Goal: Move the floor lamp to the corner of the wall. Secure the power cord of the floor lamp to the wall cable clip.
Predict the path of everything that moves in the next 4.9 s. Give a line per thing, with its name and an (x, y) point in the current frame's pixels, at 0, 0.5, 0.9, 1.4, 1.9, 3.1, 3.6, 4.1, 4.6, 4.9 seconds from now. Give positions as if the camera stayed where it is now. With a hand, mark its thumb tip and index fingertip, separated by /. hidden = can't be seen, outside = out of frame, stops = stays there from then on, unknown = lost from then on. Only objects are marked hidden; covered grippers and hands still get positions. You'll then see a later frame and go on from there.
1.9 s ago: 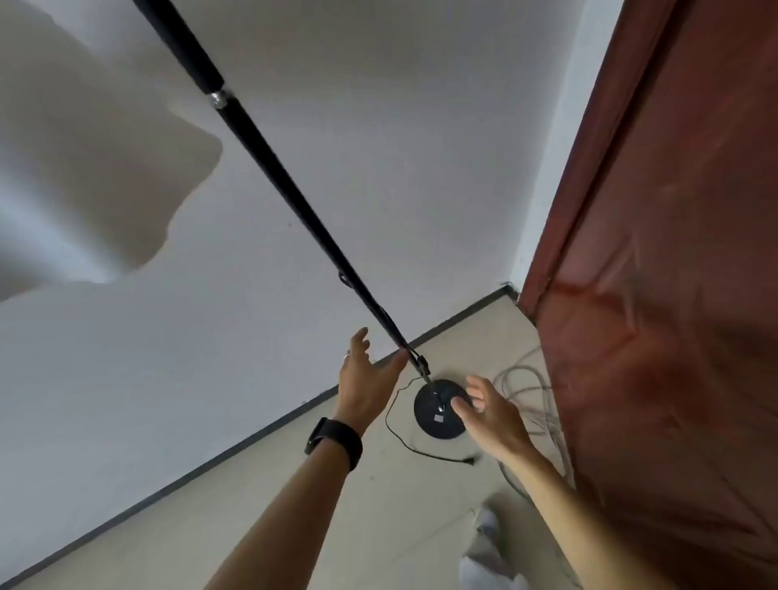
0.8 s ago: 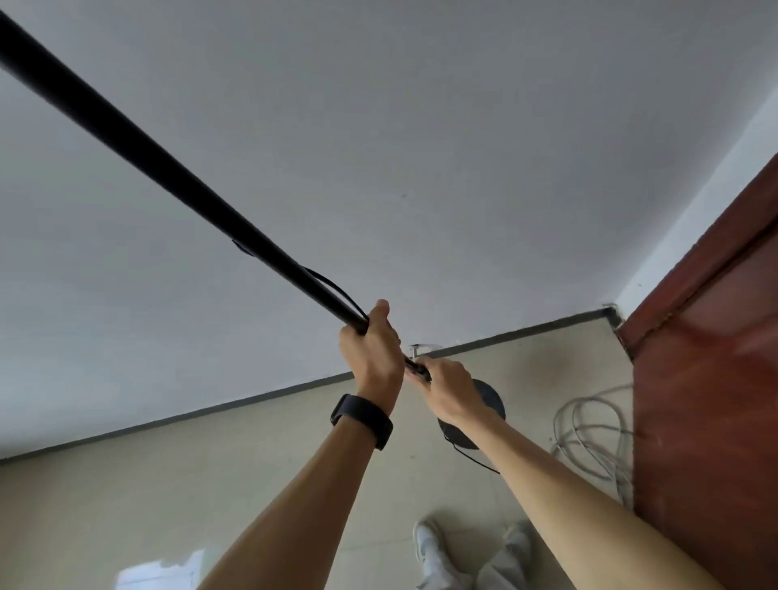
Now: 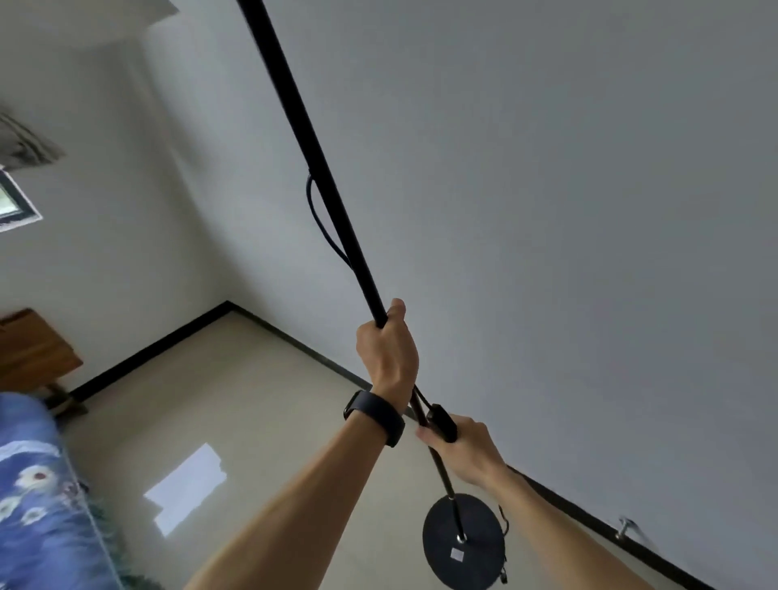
black floor lamp: (370, 290) (179, 248) (128, 219) (124, 198) (150, 198) (182, 230) (197, 262) (195, 259) (193, 265) (193, 265)
black power cord with plug: (442, 423) (240, 358) (192, 296) (174, 251) (184, 237) (201, 260) (211, 286) (210, 284) (227, 283) (229, 269)
left hand: (397, 303)/(389, 334) (194, 261)/(186, 283) (141, 227)/(142, 238) (134, 205)/(138, 212) (159, 203)/(161, 208) (187, 232)/(190, 238) (204, 267)/(203, 271) (201, 265)/(200, 267) (219, 283)/(223, 278) (223, 267)/(224, 268)
right hand: (419, 429)/(433, 446) (228, 366)/(250, 382) (183, 308)/(201, 318) (172, 263)/(182, 267) (184, 246)/(187, 250) (194, 263)/(198, 265) (209, 291)/(210, 293) (206, 290)/(210, 290) (227, 285)/(227, 289) (232, 273)/(233, 274)

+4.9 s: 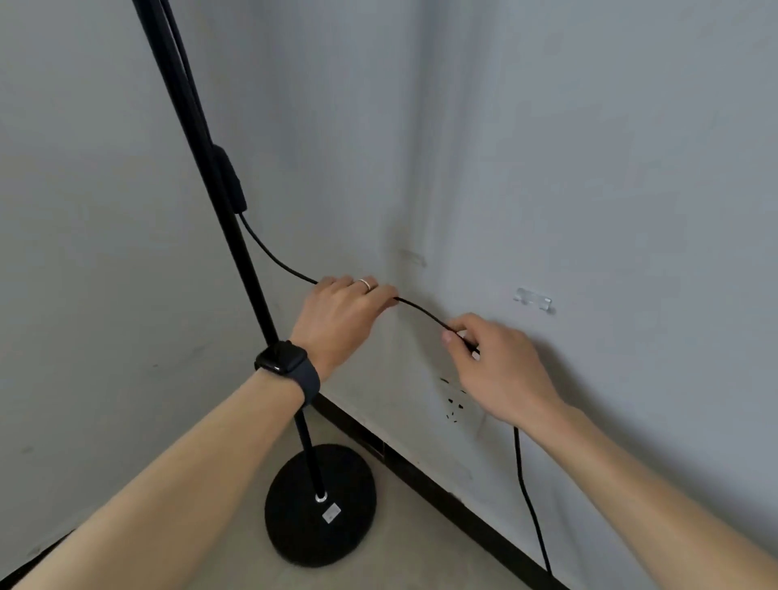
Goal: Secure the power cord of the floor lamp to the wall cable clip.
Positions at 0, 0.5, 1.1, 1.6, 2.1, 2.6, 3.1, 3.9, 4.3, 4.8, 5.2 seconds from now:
black power cord with plug: (419, 308) (416, 261) (425, 265) (471, 325) (525, 304) (533, 292) (535, 303) (545, 308) (555, 314) (555, 312) (554, 307)
left hand: (389, 294)/(382, 298) (391, 263)/(384, 267) (385, 258)/(375, 268) (433, 308)/(462, 287) (493, 293)/(482, 292) (495, 291)/(488, 291) (487, 291)/(481, 288) (478, 327)/(482, 295) (529, 379)/(561, 387) (548, 383)/(546, 373) (554, 387)/(562, 376)
right hand: (447, 331)/(443, 337) (447, 254)/(450, 261) (446, 333)/(445, 322) (486, 363)/(478, 385) (567, 319)/(567, 316) (578, 276)/(577, 278) (590, 359)/(569, 402) (560, 467)/(540, 505) (565, 445)/(553, 494) (577, 428)/(557, 468) (571, 473)/(555, 493)

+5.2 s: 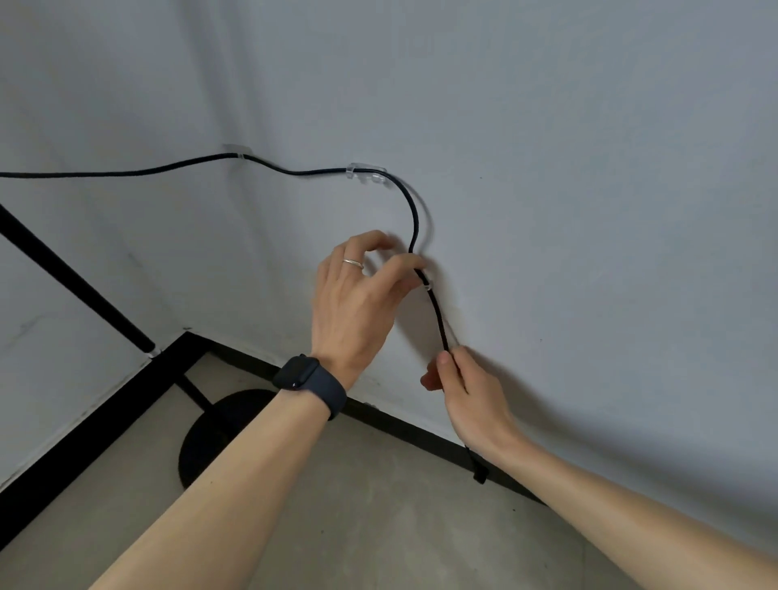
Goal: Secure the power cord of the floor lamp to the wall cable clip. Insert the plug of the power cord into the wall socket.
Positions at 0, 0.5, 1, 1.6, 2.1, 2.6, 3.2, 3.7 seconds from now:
black power cord with plug: (404, 190) (420, 170) (449, 173) (481, 186) (467, 302) (469, 303) (475, 269) (457, 230)
left hand: (412, 273)/(416, 260) (361, 388)/(368, 359) (368, 398)/(366, 402) (352, 403)/(352, 407) (345, 389)/(345, 394) (335, 397)/(325, 403) (331, 364)/(335, 372) (340, 372)/(341, 374)
right hand: (445, 354)/(433, 376) (407, 334)/(393, 350) (394, 335)/(383, 349) (382, 378)/(369, 388) (381, 376)/(369, 396) (389, 387)/(374, 409) (418, 404)/(410, 428) (429, 408)/(428, 430)

